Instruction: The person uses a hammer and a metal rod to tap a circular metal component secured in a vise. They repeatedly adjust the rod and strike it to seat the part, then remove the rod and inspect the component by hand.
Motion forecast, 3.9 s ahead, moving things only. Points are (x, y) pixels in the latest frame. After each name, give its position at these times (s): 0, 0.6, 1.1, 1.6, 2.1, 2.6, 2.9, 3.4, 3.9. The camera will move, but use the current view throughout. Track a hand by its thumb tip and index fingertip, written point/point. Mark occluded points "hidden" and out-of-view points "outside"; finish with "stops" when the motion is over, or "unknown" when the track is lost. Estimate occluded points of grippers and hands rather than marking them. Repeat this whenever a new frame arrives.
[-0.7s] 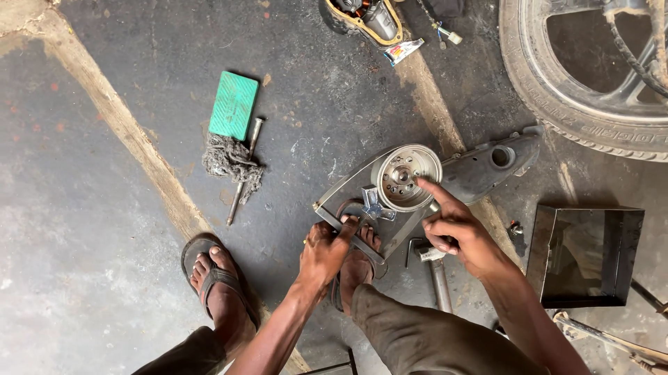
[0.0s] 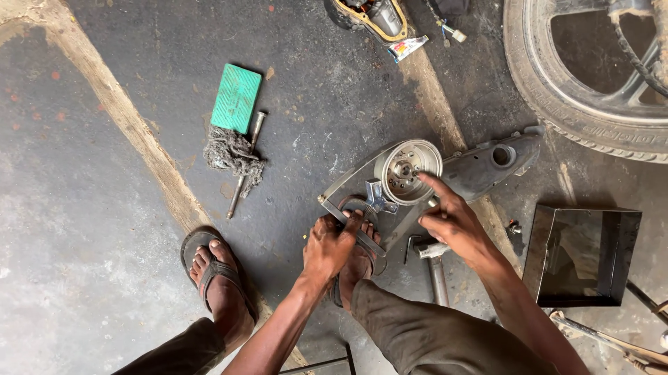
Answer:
metal strap wrench: (352, 226) (338, 230) (348, 229) (350, 235) (351, 237) (354, 239) (352, 237) (355, 227) (365, 227)
left hand: (358, 214)/(351, 221) (341, 227)/(339, 232) (356, 217)/(354, 234) (358, 221)/(356, 225) (360, 222)/(355, 223) (361, 222)/(353, 227) (357, 223)/(353, 228) (365, 216)/(357, 240) (370, 215)/(364, 233)
right hand: (424, 224)/(423, 175) (586, 266)/(579, 263) (557, 267)/(560, 271) (611, 270)/(594, 248) (507, 243)/(462, 193) (443, 222)/(427, 181) (494, 218)/(485, 174) (593, 268)/(587, 268) (621, 263)/(606, 256)

